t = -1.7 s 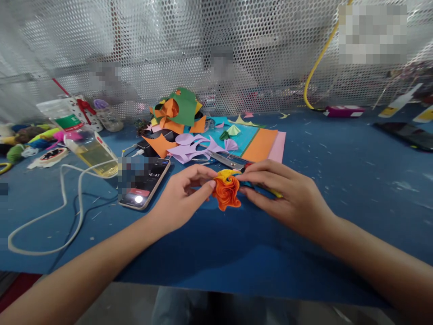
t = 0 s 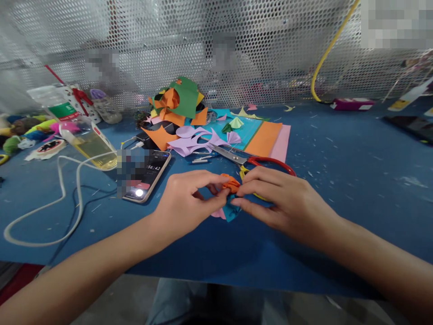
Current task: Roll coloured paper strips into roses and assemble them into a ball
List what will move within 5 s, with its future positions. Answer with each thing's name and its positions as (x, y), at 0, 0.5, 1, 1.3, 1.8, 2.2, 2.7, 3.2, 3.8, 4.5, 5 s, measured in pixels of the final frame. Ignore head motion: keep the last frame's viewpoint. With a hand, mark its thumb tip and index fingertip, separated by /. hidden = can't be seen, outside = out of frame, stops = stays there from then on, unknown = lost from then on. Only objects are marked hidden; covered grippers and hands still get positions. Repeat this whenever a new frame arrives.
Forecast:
multicoloured paper rose ball: (227, 198) (233, 196) (229, 195) (232, 198) (234, 203) (233, 204) (234, 206) stops
left hand: (227, 191)/(233, 182) (233, 201)/(238, 199) (229, 195)/(234, 196) (231, 195)/(242, 191) (236, 200)/(239, 193) (235, 195)/(243, 192) (235, 195)/(240, 183) (238, 201)/(239, 188) (238, 200)/(241, 195) (230, 199)/(245, 188) (231, 200)/(238, 189)
right hand: (238, 198)/(239, 200) (238, 192)/(242, 197) (238, 199)/(239, 197) (240, 192)/(240, 195) (241, 191)/(241, 198) (241, 192)/(240, 197) (243, 193)/(244, 194) (247, 194)/(242, 197) (247, 194)/(241, 196) (245, 196)/(241, 200) (243, 196)/(236, 197)

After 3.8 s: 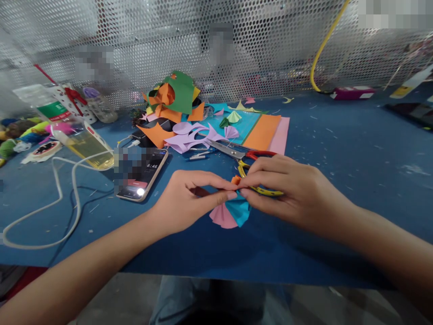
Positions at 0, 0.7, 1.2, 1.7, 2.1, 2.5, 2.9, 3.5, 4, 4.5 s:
left hand: (235, 196)/(238, 190) (227, 195)/(242, 183) (228, 195)/(235, 184) (226, 195)/(236, 186) (231, 198)/(242, 194) (231, 201)/(243, 193) (228, 195)/(239, 185) (231, 196)/(239, 193) (234, 198)/(236, 196) (234, 199)/(233, 203)
right hand: (244, 189)/(238, 191) (242, 191)/(238, 195) (240, 192)/(233, 193) (240, 192)/(238, 198) (246, 194)/(247, 199) (247, 195)/(250, 201) (242, 190)/(238, 195) (241, 191)/(236, 196) (242, 194)/(238, 200) (241, 194)/(239, 201)

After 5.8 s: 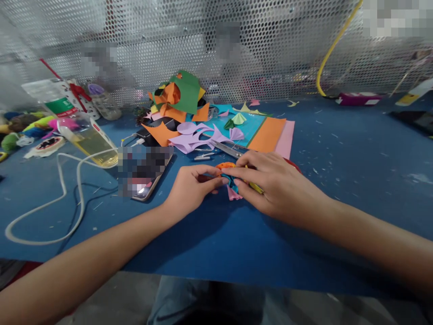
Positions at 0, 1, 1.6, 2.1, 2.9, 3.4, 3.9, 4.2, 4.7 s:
multicoloured paper rose ball: (230, 181) (232, 174) (232, 182) (231, 193) (233, 194) (232, 194) (231, 192) (232, 189) (240, 186)
left hand: (232, 181)/(227, 179) (227, 181)/(222, 186) (231, 185)/(232, 183) (233, 192)/(236, 176) (234, 187)/(240, 192) (236, 191)/(237, 193) (238, 193)/(232, 195) (246, 199)/(231, 200) (211, 147)/(237, 176)
right hand: (237, 180)/(224, 176) (236, 181)/(230, 154) (237, 182)/(236, 170) (243, 185)/(239, 183) (243, 186)/(241, 189) (242, 188)/(240, 193) (241, 190)/(238, 193) (240, 192)/(237, 197) (269, 197)/(258, 212)

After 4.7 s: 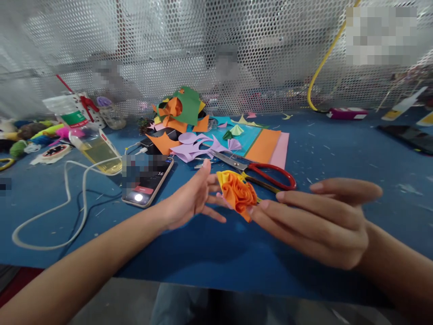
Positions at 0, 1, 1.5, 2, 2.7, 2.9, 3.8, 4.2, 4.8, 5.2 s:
multicoloured paper rose ball: (237, 193) (224, 182) (219, 188) (224, 189) (214, 196) (215, 186) (221, 193) (221, 193) (226, 194) (220, 182)
purple paper rose: (234, 144) (234, 144) (234, 144) (234, 144) (234, 144) (234, 144) (234, 144) (232, 145) (247, 176) (248, 171)
left hand: (210, 157)/(234, 184) (209, 185)/(214, 175) (208, 172)/(211, 169) (229, 200)/(219, 174) (193, 157)/(199, 171) (191, 156)/(198, 164) (195, 167)/(202, 170) (199, 180)/(211, 171) (212, 199)/(224, 178) (214, 187)/(217, 173)
right hand: (262, 203)/(253, 217) (239, 178)/(234, 177) (244, 176)/(243, 181) (232, 195)/(228, 171) (214, 211)/(210, 177) (214, 204)/(215, 168) (225, 142)/(226, 136) (228, 147)/(230, 140) (245, 183)/(241, 164) (246, 178)/(244, 160)

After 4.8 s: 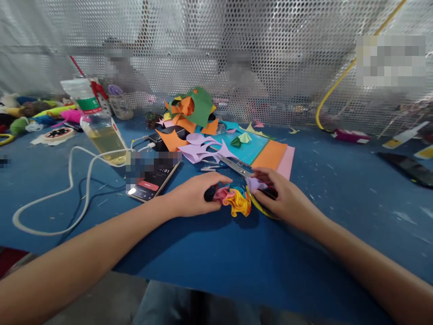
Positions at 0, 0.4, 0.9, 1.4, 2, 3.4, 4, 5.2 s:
multicoloured paper rose ball: (234, 200) (230, 188) (236, 188) (238, 187) (238, 187) (237, 185) (232, 181) (245, 195)
purple paper rose: (255, 184) (258, 180) (239, 206) (236, 205) (239, 201) (235, 201) (231, 216) (231, 216)
left hand: (220, 203)/(233, 184) (223, 191)/(228, 178) (232, 187)/(229, 178) (234, 189)/(231, 178) (234, 190)/(231, 177) (229, 183)/(228, 173) (223, 177)/(221, 172) (243, 199)/(241, 196)
right hand: (253, 191)/(251, 172) (256, 187)/(256, 169) (245, 213)/(236, 203) (250, 210)/(234, 209) (256, 208)/(246, 210) (254, 207)/(250, 208) (249, 208)/(247, 204) (249, 196)/(249, 194)

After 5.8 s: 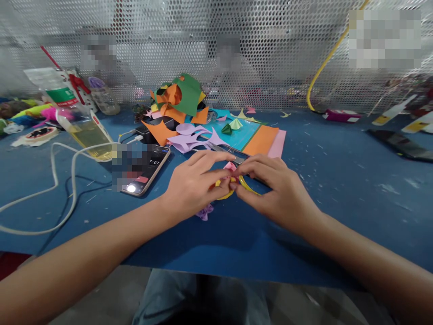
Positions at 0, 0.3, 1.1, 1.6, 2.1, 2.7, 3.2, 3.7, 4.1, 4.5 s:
multicoloured paper rose ball: (227, 181) (229, 185) (229, 200) (232, 205) (229, 203) (183, 151) (181, 150) (198, 159) (208, 176) (208, 173)
purple paper rose: (205, 212) (205, 212) hidden hidden hidden (188, 185) (193, 193) (206, 188) (222, 173) (223, 174)
left hand: (228, 177)/(232, 177) (231, 177)/(237, 172) (231, 186)/(238, 182) (233, 189)/(244, 182) (229, 188)/(235, 186) (176, 140)/(187, 136) (172, 142)/(178, 143) (199, 166)/(207, 161) (207, 162)/(216, 161) (214, 168)/(215, 160)
right hand: (234, 180)/(234, 179) (240, 174)/(239, 179) (239, 186)/(240, 192) (242, 188)/(246, 198) (242, 182)/(241, 188) (185, 199)/(189, 190) (187, 192)/(186, 186) (209, 181)/(196, 166) (225, 168)/(228, 162) (218, 175)/(218, 168)

